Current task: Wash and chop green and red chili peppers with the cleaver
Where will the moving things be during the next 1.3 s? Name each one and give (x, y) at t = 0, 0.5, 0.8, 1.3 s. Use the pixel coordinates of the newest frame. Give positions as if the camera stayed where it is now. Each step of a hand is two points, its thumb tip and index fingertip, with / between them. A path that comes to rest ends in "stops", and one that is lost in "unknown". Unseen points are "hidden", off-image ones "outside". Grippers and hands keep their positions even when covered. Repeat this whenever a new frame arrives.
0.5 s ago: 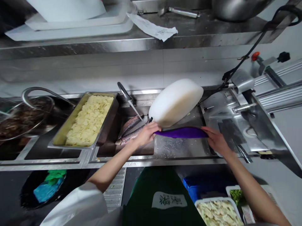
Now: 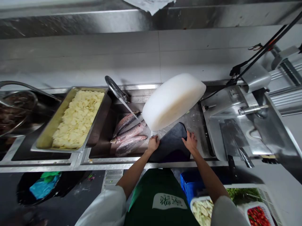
purple and dark gray cloth: (172, 144) (178, 148) (191, 147) (190, 149)
left hand: (159, 142)/(160, 139) (176, 144)/(180, 136) (174, 144)/(170, 142) (156, 142)/(162, 138)
right hand: (185, 138)/(186, 133) (189, 143)/(184, 141) (213, 139)/(207, 137) (223, 137)/(224, 130)

